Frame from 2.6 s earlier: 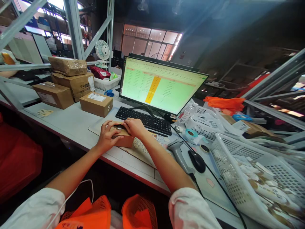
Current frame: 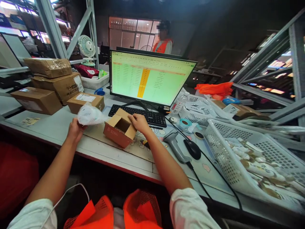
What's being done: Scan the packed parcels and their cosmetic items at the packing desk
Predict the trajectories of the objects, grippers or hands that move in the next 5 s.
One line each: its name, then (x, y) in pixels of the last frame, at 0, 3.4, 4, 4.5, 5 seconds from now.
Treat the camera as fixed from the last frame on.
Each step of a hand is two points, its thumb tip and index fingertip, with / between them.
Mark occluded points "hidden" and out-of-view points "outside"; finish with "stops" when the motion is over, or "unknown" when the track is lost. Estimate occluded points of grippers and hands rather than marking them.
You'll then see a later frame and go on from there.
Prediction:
clear plastic bag: (91, 115) (94, 121) (94, 122) (112, 121) (127, 126)
left hand: (82, 118)/(84, 119) (119, 140)/(117, 134) (91, 118)/(89, 120) (116, 112)/(114, 112) (124, 138)/(120, 119)

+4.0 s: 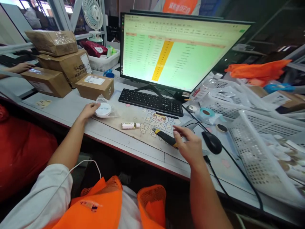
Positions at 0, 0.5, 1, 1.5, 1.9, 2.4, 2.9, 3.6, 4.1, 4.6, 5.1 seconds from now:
clear plastic bag: (103, 107) (123, 108) (139, 113) (142, 107) (141, 111) hidden hidden hidden hidden hidden hidden
round white jar with blue label: hidden hidden (137, 118) (143, 128) (143, 131) (140, 149) (140, 148) (142, 146) (141, 146) (117, 114) (116, 115)
round white jar with blue label: hidden hidden hidden (139, 111) (136, 111) (134, 121) stops
small bottle with white cap: (130, 126) (130, 126) (130, 126) (130, 126) (130, 126) (130, 126) (130, 126) (130, 126) (130, 126) (130, 126) (133, 132)
grey barcode scanner: (193, 137) (193, 137) (193, 137) (193, 137) (193, 137) (193, 137) (193, 137) (196, 132) (159, 145) (163, 145) (167, 145)
left hand: (101, 103)/(98, 105) (128, 97)/(126, 97) (136, 126)/(132, 106) (137, 129)/(134, 110) (137, 129)/(133, 109) (135, 127)/(135, 119) (138, 150)/(142, 138) (138, 154)/(138, 147) (138, 156)/(139, 148) (119, 119)/(116, 112) (131, 134)/(129, 132)
right hand: (174, 131)/(172, 126) (151, 128)/(152, 119) (152, 101)/(150, 105) (152, 94)/(154, 101) (150, 93)/(152, 103) unknown

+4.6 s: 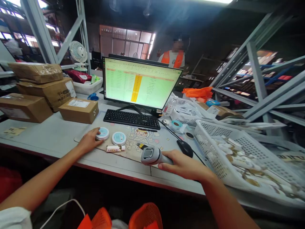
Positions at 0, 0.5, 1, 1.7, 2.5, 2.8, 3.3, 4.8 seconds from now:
small bottle with white cap: (115, 149) (117, 149) (119, 146) (119, 150) (82, 138) (76, 133) stops
grey barcode scanner: (146, 158) (149, 157) (152, 158) (146, 159) (170, 148) stops
left hand: (104, 139)/(101, 132) (117, 152)/(115, 150) (123, 146)/(125, 145) (121, 149)/(130, 140) (91, 138)/(87, 135) (84, 135)/(76, 131) unknown

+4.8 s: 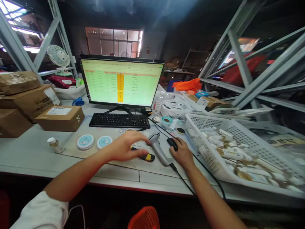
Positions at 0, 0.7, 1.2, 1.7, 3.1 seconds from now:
round white jar with blue label: (104, 142) (104, 142) (104, 142) (104, 142) (112, 142)
small bottle with white cap: (55, 145) (55, 145) (55, 145) (62, 143) hidden
black computer mouse: (173, 144) (172, 145) (171, 144) (174, 143) (165, 154)
right hand: (172, 146)/(171, 138) (170, 147)/(170, 141) (171, 146)/(171, 139) (171, 143)/(172, 135) (165, 140)/(163, 140)

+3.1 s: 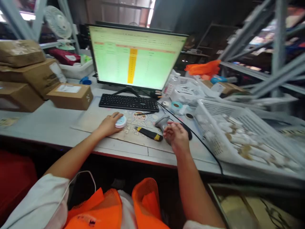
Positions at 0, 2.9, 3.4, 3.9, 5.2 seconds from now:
taped cardboard box with white shipping label: (71, 96) (67, 111) hidden hidden (109, 121)
grey barcode scanner: (163, 125) (162, 125) (159, 123) (141, 141) hidden
left hand: (119, 128)/(119, 115) (55, 116)/(45, 106) unknown
right hand: (177, 119)/(172, 120) (163, 125)/(167, 120) (155, 127)/(160, 126) (145, 148)/(144, 139) (139, 106)/(141, 105)

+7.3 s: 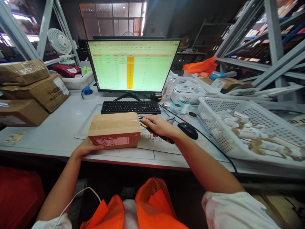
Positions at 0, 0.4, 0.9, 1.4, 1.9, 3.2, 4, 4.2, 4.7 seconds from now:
taped cardboard box with white shipping label: (115, 130) (112, 123) (111, 120) (127, 129) (119, 127) (106, 133) (118, 139) (119, 140) (123, 139)
black and yellow utility knife: (156, 132) (161, 137) (155, 140) (148, 140) (134, 148) (130, 132) (119, 121) (159, 116) (183, 123)
left hand: (105, 147)/(105, 132) (93, 132)/(83, 114) (95, 123)/(93, 112) (125, 148)/(102, 126) (123, 146)/(93, 129) (107, 147)/(111, 124) (102, 158)/(99, 126) (105, 159)/(100, 126) (103, 158)/(99, 127)
right hand: (140, 119)/(147, 127) (145, 123)/(150, 130) (141, 128)/(142, 131) (141, 123)/(141, 126) (128, 133)/(130, 135) (131, 135)/(132, 136) (123, 123)/(119, 124) (119, 128)/(117, 126) (148, 131)/(144, 132)

